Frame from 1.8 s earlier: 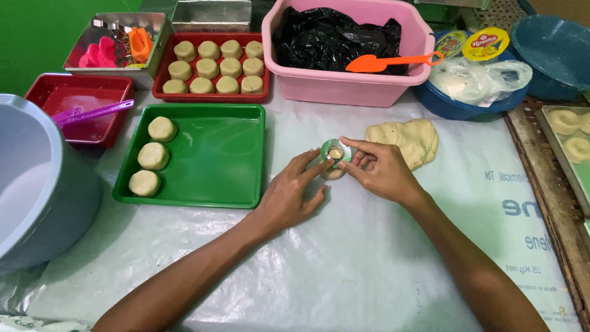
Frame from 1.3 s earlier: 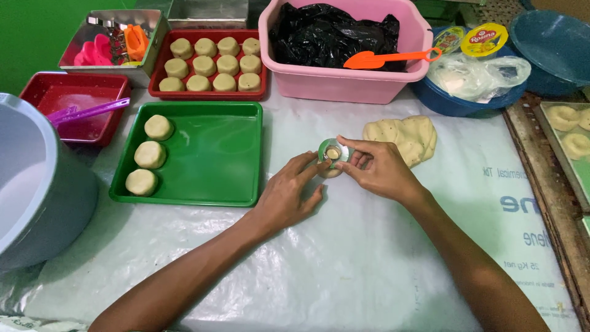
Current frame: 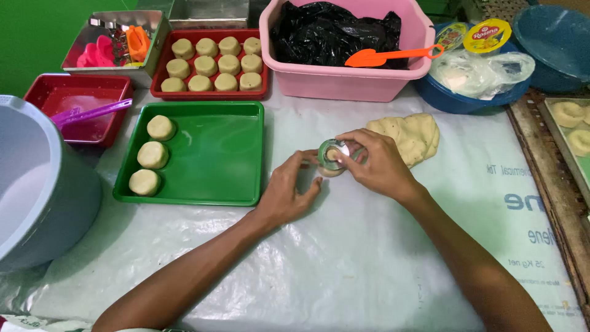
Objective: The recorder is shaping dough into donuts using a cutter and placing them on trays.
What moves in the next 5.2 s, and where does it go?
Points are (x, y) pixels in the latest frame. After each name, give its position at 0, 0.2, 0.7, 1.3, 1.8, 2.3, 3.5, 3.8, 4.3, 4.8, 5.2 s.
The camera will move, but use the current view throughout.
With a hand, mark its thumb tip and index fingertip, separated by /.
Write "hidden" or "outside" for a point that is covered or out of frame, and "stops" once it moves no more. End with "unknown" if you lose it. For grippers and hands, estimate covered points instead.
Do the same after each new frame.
small metal funnel cutter: (333, 154) (334, 153) (335, 154) (345, 136) (358, 131) (362, 133) (360, 187) stops
round donut dough piece: (330, 169) (330, 169) (330, 169) (330, 169) (334, 166) (340, 166) (336, 168) (339, 169) (406, 145) outside outside
left hand: (319, 181)/(318, 164) (316, 183)/(315, 158) (318, 186)/(318, 156) (321, 189)/(321, 157) (336, 188)/(330, 166) (342, 179)/(330, 167) (326, 166)/(321, 155) (333, 170)/(325, 158) (372, 147)/(370, 119) (554, 186)/(565, 172) outside
right hand: (340, 157)/(338, 138) (342, 151)/(340, 140) (340, 150)/(338, 140) (356, 129)/(353, 115) (371, 123)/(370, 114) (377, 128)/(375, 119) (366, 171)/(362, 170) (351, 170)/(348, 156) (394, 128)/(388, 124) outside outside

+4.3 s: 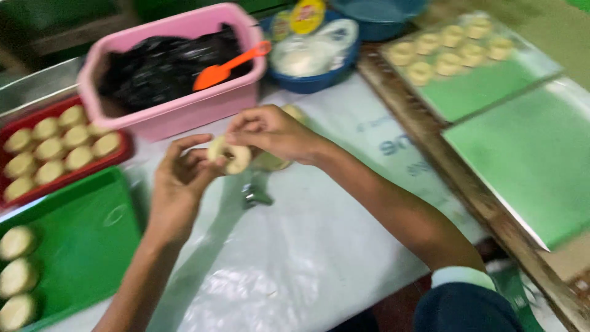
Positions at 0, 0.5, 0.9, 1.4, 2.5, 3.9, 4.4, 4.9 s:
round donut dough piece: (230, 155) (418, 69) (473, 101) (467, 105) (431, 87) hidden hidden hidden
round donut dough piece: (17, 313) (17, 313) (17, 313) (17, 313) (17, 313) outside outside outside
left hand: (221, 163)/(208, 138) (380, 126)/(385, 110) (452, 145)/(461, 121) (454, 144)/(459, 117) (362, 209)/(344, 200) (98, 271)/(76, 237) (100, 277)/(90, 247) (111, 275)/(113, 249)
right hand: (230, 138)/(229, 134) (415, 66)/(408, 54) (470, 95)/(471, 89) (476, 100)/(469, 98) (340, 145)/(331, 137) outside outside outside

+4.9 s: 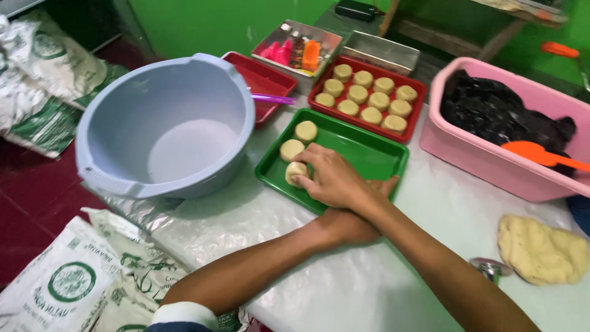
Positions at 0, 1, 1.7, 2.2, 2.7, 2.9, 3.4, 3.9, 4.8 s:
small metal funnel cutter: (490, 268) (490, 268) (479, 243) (459, 223) (457, 225) (458, 225) (455, 229) (450, 228) (448, 229)
round donut dough piece: (297, 173) (466, 236) (456, 240) (451, 241) (451, 241) (450, 246) stops
left hand: (350, 208)/(368, 196) (459, 236)/(461, 211) (447, 254)/(459, 227) (449, 260)/(446, 232) (448, 250)/(452, 224) (441, 230)/(464, 209) (453, 224)/(469, 212) (451, 226)/(462, 212) (449, 227)/(463, 213)
right hand: (301, 180)/(296, 161) (506, 265)/(502, 243) (507, 265)/(505, 250) (476, 238)/(478, 232) (477, 238)/(476, 237) (477, 239)/(475, 236) (476, 233)/(486, 214) (476, 234)/(471, 224) (472, 234)/(467, 226)

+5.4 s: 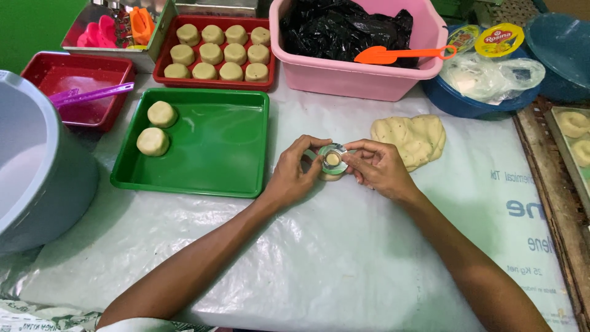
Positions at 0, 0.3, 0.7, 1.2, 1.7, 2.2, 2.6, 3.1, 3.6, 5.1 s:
small metal funnel cutter: (333, 160) (332, 160) (333, 160) (333, 162) (335, 160) (341, 155) (369, 136) (366, 140) (363, 147) (364, 198)
left hand: (321, 160)/(330, 143) (321, 161)/(329, 146) (322, 162)/(330, 148) (321, 162)/(329, 150) (322, 157)/(330, 140) (318, 169)/(328, 146) (333, 183)/(330, 168) (341, 185)/(332, 167) (339, 184)/(330, 168) (338, 175)/(333, 155)
right hand: (346, 156)/(342, 149) (346, 157)/(343, 151) (348, 158)/(343, 154) (345, 159)/(341, 155) (348, 157)/(344, 156) (355, 150)/(350, 150) (382, 133)/(378, 134) (379, 136)/(375, 138) (376, 141)/(372, 144) (349, 176)/(346, 162)

